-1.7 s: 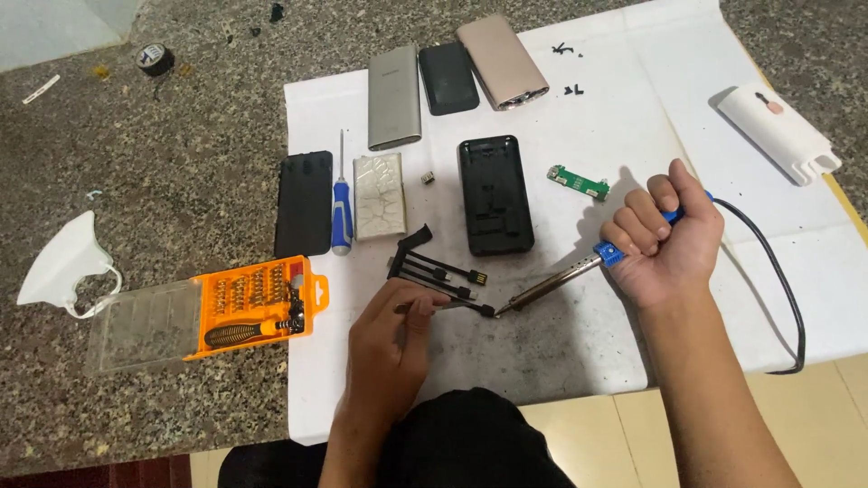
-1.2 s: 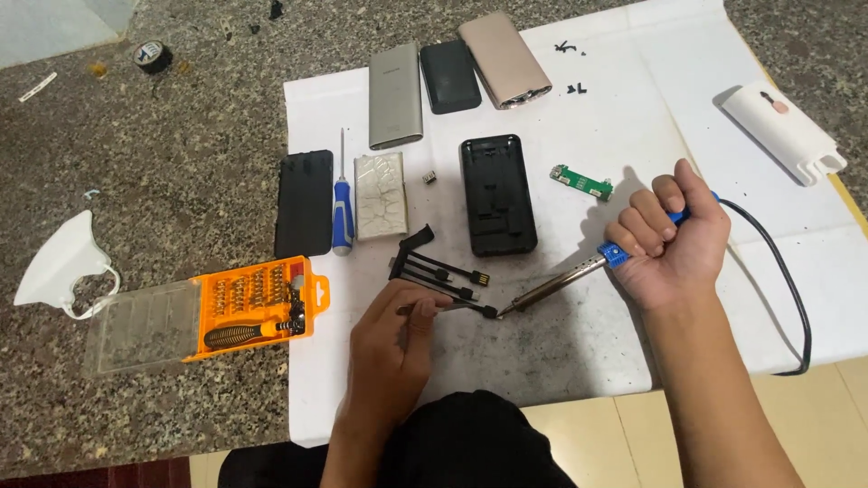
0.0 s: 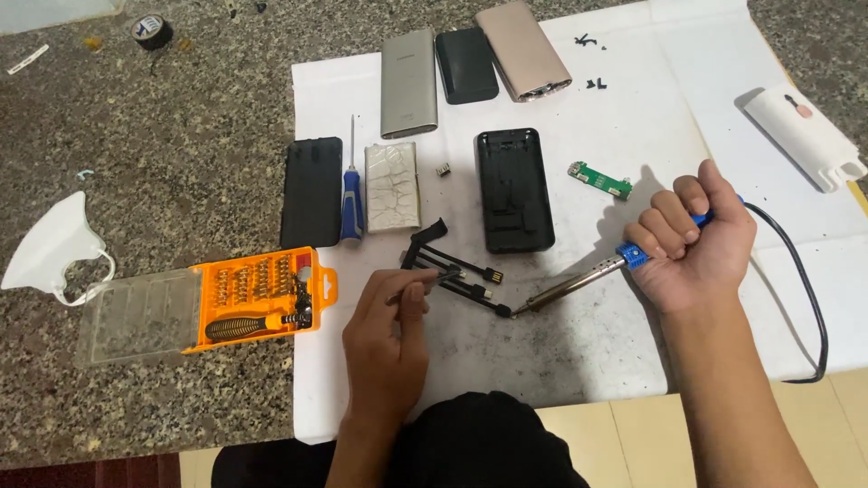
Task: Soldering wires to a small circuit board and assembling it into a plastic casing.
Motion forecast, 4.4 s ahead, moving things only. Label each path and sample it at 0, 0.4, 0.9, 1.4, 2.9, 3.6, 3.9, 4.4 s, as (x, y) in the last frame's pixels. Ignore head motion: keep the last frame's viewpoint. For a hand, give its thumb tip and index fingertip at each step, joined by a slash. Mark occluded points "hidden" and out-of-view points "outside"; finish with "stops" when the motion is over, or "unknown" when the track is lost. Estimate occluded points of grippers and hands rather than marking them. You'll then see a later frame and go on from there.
blue-handled soldering iron: (631, 255) (630, 256) (615, 231) (584, 234) stops
right hand: (702, 166)/(701, 215) (703, 167)/(703, 215) (689, 160)/(686, 203) (669, 160)/(653, 206) (679, 155)/(658, 213) stops

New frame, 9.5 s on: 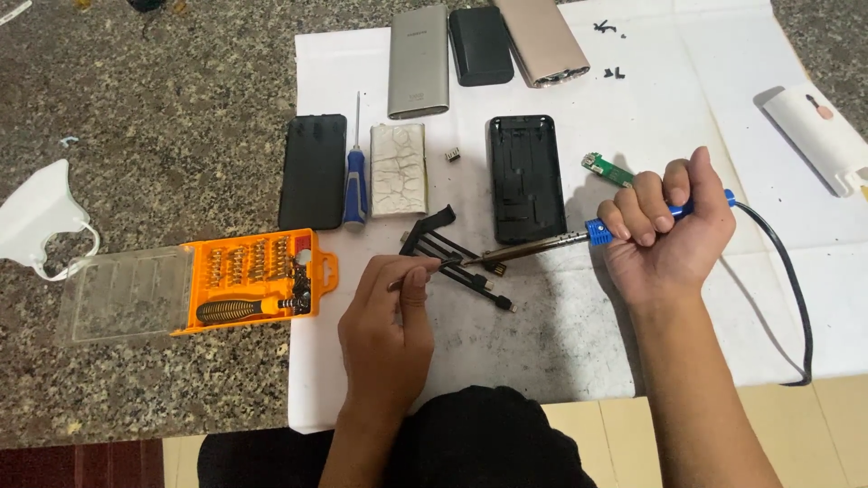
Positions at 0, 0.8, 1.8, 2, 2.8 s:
blue-handled soldering iron: (597, 230) (599, 229) (723, 188) stops
right hand: (696, 151)/(677, 207) (680, 159)/(674, 206) (804, 221)/(762, 191) (798, 225)/(758, 202) (713, 209)/(694, 198)

